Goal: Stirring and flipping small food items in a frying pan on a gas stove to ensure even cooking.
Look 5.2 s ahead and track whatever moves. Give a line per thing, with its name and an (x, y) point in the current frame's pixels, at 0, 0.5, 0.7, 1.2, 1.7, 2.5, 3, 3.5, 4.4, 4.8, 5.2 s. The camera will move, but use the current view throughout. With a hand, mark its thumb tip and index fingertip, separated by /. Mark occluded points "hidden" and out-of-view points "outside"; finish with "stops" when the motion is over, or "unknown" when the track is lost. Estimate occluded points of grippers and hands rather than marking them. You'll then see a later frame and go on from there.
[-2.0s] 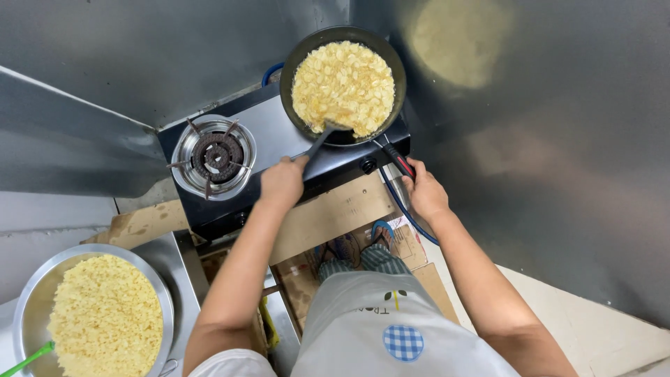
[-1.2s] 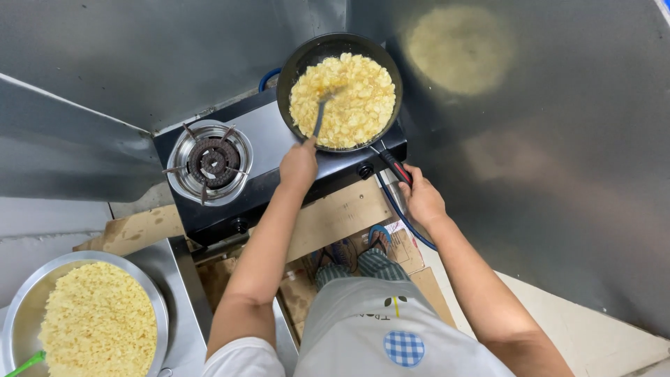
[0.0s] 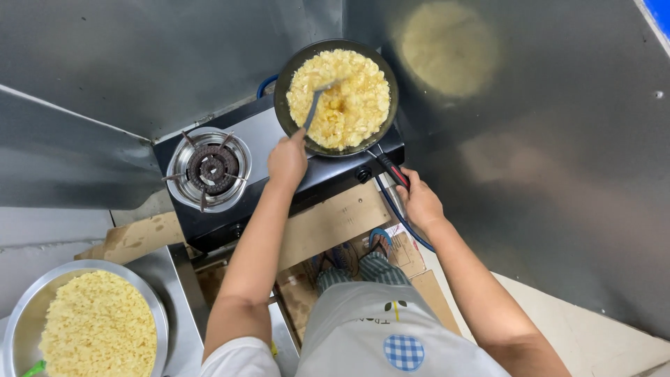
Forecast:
dark slotted spatula: (314, 107) (329, 115) (334, 129) (302, 140) (319, 140) (356, 138) (283, 117) (311, 127) (314, 134) (341, 113) (320, 120)
left hand: (302, 144)/(303, 132) (314, 155)/(319, 142) (310, 171)/(315, 158) (277, 178)/(287, 167) (297, 171)/(304, 162) (347, 173)/(349, 161) (282, 148)/(280, 139) (297, 152)/(301, 148) (300, 157)/(303, 156) (329, 162)/(328, 149) (312, 166)/(310, 155)

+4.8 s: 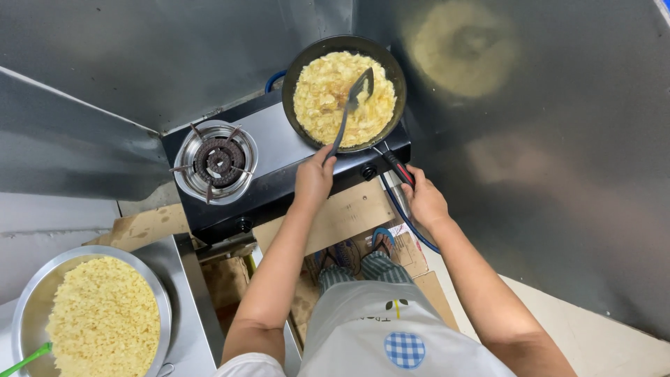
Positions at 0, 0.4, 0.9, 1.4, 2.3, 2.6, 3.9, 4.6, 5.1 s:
dark slotted spatula: (348, 110) (327, 116) (316, 101) (320, 120) (330, 116) (320, 117) (355, 84) (314, 152) (328, 100)
left hand: (334, 158)/(334, 146) (317, 162)/(316, 151) (307, 152)/(306, 140) (307, 147)/(307, 141) (319, 162)/(316, 151) (308, 161)/(306, 152) (340, 113)/(342, 108) (289, 182)/(294, 174) (313, 141)/(314, 131)

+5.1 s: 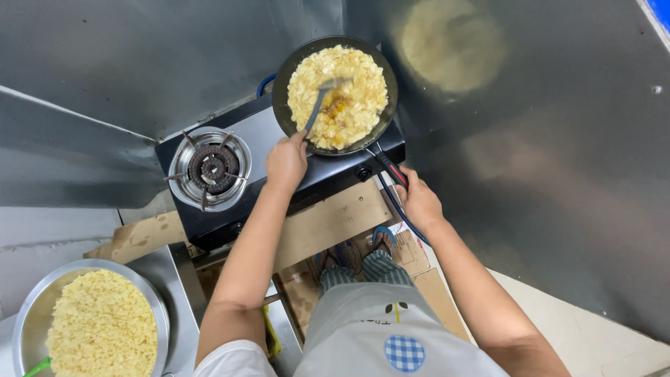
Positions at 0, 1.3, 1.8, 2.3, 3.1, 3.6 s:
dark slotted spatula: (318, 103) (297, 145) (314, 86) (326, 124) (319, 144) (326, 93)
left hand: (305, 145)/(305, 134) (274, 181)/(281, 170) (305, 124)/(306, 114) (312, 170)/(313, 158) (301, 179)/(304, 167) (320, 132)/(321, 121)

